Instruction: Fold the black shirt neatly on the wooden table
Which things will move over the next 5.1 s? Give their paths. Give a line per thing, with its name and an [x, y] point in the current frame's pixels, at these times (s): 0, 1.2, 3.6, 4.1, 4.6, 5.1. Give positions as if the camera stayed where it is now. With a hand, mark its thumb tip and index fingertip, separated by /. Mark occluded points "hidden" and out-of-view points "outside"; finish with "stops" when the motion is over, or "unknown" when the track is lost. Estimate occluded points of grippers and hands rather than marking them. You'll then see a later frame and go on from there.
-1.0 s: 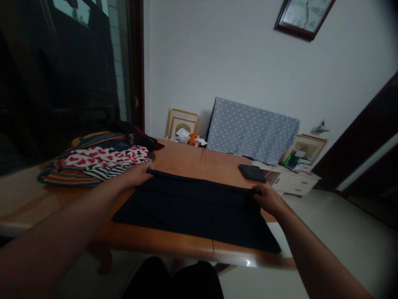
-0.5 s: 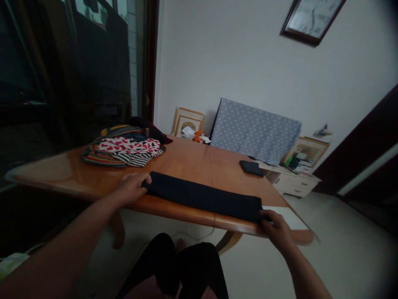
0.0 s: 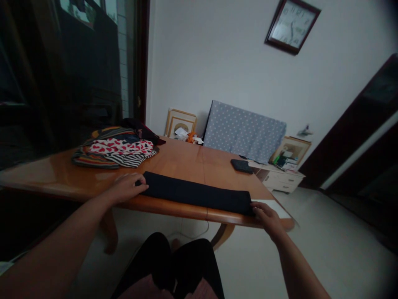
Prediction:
black shirt: [197, 194] [198, 194] [199, 174] [197, 186] stops
left hand: [147, 186]/[143, 184] [171, 186]/[168, 178] [157, 157]/[161, 156] [149, 183]/[156, 183] [160, 177]/[156, 179] [169, 181]/[169, 175]
right hand: [256, 210]/[252, 206] [245, 190]/[248, 195] [245, 178]/[241, 175] [245, 201]/[239, 195] [253, 197]/[249, 194] [247, 192]/[249, 188]

